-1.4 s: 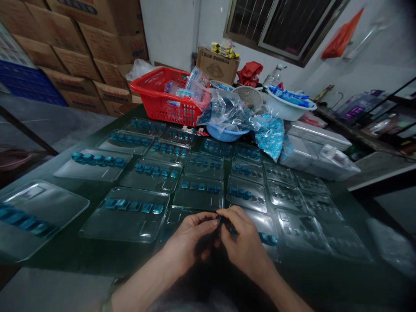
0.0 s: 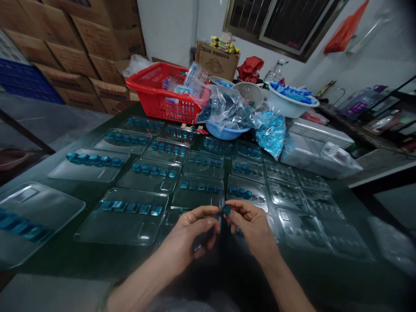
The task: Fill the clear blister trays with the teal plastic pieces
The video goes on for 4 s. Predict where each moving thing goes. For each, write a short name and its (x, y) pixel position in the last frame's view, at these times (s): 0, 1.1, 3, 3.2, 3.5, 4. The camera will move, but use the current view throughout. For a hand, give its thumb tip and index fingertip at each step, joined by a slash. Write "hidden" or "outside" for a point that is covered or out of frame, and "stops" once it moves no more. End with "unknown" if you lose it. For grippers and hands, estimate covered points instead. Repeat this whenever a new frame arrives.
handful of teal plastic pieces: (226, 211) (207, 218) (213, 220) (211, 225) (218, 227) (221, 227)
left hand: (214, 221)/(219, 215) (205, 212)/(209, 210) (208, 239)/(212, 219) unknown
right hand: (231, 211)/(228, 204) (216, 224)/(213, 220) (210, 246)/(197, 247) (230, 236)/(221, 228) (226, 234)/(223, 222) (230, 236)/(226, 220)

